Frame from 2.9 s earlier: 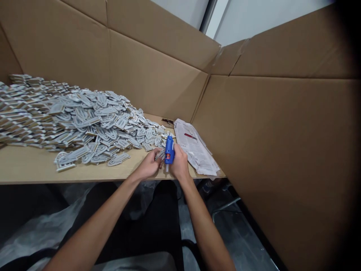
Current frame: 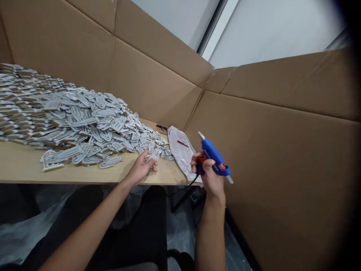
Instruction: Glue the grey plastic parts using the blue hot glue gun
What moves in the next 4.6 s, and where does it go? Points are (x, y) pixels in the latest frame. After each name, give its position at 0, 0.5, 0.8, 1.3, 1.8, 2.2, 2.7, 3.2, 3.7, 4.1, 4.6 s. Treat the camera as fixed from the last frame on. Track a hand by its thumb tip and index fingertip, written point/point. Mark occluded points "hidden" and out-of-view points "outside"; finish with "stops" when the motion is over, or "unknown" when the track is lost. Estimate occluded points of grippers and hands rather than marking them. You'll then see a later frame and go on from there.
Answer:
blue hot glue gun: (212, 155) (171, 161) (166, 161) (164, 161) (164, 162) (159, 164) (175, 150) (181, 152) (185, 151) (184, 148) (183, 156)
grey arched plastic part: (152, 157) (151, 155) (150, 155) (150, 156) (150, 156) (149, 155) (156, 159) (159, 162) (160, 161) (163, 166) (152, 156)
left hand: (158, 158)/(153, 155) (156, 158)/(154, 156) (155, 159)/(154, 155) (153, 161)/(154, 155) (154, 161)/(153, 155) (152, 159)/(152, 153) (158, 159)/(154, 158) (163, 162)/(158, 162) (163, 162)/(160, 162) (166, 166)/(163, 167) (158, 156)/(152, 158)
right hand: (209, 157)/(194, 157) (165, 166)/(166, 164) (160, 167)/(163, 168) (159, 166)/(159, 166) (159, 167)/(159, 167) (158, 169)/(160, 169) (168, 153)/(168, 157) (175, 152)/(171, 162) (180, 151)/(173, 162) (179, 149)/(171, 155) (175, 159)/(173, 160)

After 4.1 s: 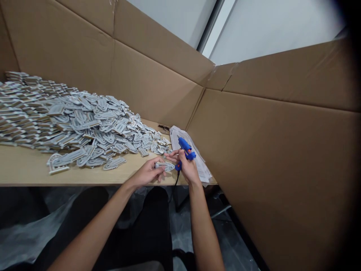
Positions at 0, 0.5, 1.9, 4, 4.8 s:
blue hot glue gun: (186, 148) (185, 156) (172, 160) (182, 150) (191, 155)
grey arched plastic part: (165, 166) (154, 156) (154, 162) (163, 180) hidden
left hand: (169, 166)/(165, 167) (160, 157)/(154, 159) (157, 159)/(156, 161) (168, 177)/(167, 177) unknown
right hand: (181, 149)/(174, 155) (177, 159)/(175, 160) (168, 166)/(168, 168) (179, 152)/(174, 159) (186, 157)/(185, 170)

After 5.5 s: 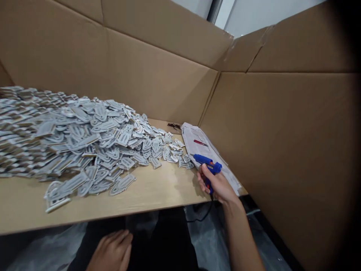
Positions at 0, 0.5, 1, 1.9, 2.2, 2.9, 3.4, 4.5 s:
blue hot glue gun: (207, 163) (205, 167) (243, 172) (232, 178) (233, 180) (229, 179) (204, 173) (205, 173)
left hand: (125, 240)/(135, 238) (126, 231)/(136, 228) (128, 237)/(136, 233) (132, 247)/(140, 244) (122, 236)/(125, 246) (127, 241)/(135, 243) (178, 171)/(184, 165) (170, 166)/(169, 170)
right hand: (202, 165)/(199, 178) (203, 168)/(201, 180) (234, 172)/(223, 180) (218, 184)/(217, 185) (215, 185)/(216, 186) (214, 184)/(215, 189) (197, 183)/(201, 181) (204, 185)/(204, 182)

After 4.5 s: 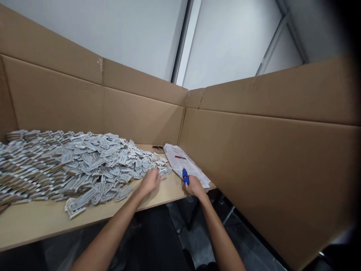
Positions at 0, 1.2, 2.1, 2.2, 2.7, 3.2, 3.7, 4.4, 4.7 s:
blue hot glue gun: (186, 177) (171, 178) (164, 182) (164, 183) (163, 183) (163, 183) (168, 185) (164, 186) (164, 186)
grey arched plastic part: (161, 173) (147, 184) (153, 186) (153, 187) (153, 186) (150, 183) stops
left hand: (160, 176)/(159, 179) (154, 186)/(151, 186) (155, 198)/(160, 190) (155, 197)/(159, 190) (156, 195)/(159, 190) (158, 185)/(154, 183) (153, 181)/(151, 181) (154, 186)/(154, 180) (154, 185)/(154, 179)
right hand: (185, 186)/(186, 184) (163, 181)/(164, 186) (158, 184)/(158, 186) (158, 184)/(158, 187) (159, 186)/(158, 186) (158, 186)/(158, 187) (163, 188)/(163, 192) (158, 190)/(159, 192) (158, 190)/(157, 190)

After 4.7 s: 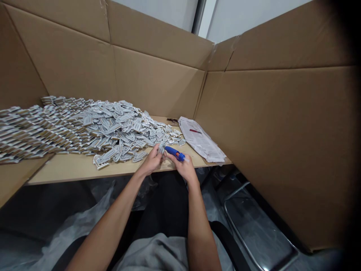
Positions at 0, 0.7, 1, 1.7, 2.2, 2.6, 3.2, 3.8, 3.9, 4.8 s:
blue hot glue gun: (175, 154) (173, 155) (170, 155) (190, 146) (189, 147) (196, 147) (194, 147) (184, 151) (183, 152) (177, 155)
grey arched plastic part: (161, 150) (162, 150) (161, 149) (171, 157) (170, 153) (170, 153) (169, 153) (158, 147) (158, 147) (163, 158)
left hand: (165, 153)/(165, 147) (165, 154)/(167, 150) (165, 151)/(162, 149) (170, 156)/(166, 159) (168, 153)/(165, 156) (169, 153)/(165, 156) (168, 153)/(166, 156) (162, 147)/(158, 146) (163, 146)/(159, 146) (165, 152)/(162, 155)
right hand: (169, 156)/(168, 157) (167, 158)/(170, 161) (166, 160)/(169, 160) (183, 145)/(178, 148) (182, 147)/(182, 151) (188, 146)/(181, 155) (187, 145)/(180, 152) (178, 152)/(176, 154) (178, 153)/(178, 156) (171, 156)/(179, 164)

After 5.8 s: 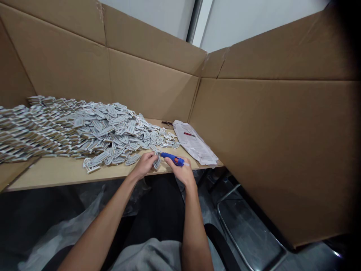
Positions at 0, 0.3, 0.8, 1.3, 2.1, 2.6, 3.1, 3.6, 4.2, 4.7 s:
blue hot glue gun: (173, 159) (172, 159) (171, 159) (171, 159) (171, 159) (172, 160) (165, 162) (185, 151) stops
grey arched plastic part: (157, 161) (157, 161) (157, 160) (157, 160) (157, 161) (157, 162) (155, 159) (159, 166) (161, 168) (163, 169)
left hand: (159, 156)/(157, 162) (158, 156)/(156, 162) (158, 156)/(156, 161) (158, 156)/(156, 161) (158, 156)/(156, 161) (160, 157)/(157, 162) (159, 155)/(156, 157) (162, 163)/(162, 170) (166, 166)/(166, 174) (166, 169)/(167, 175)
right hand: (166, 158)/(171, 168) (165, 158)/(173, 168) (163, 160)/(171, 169) (164, 160)/(172, 169) (169, 164)/(172, 169) (170, 165)/(172, 171) (168, 167)/(165, 164) (177, 151)/(173, 156) (181, 153)/(178, 164) (178, 151)/(173, 156)

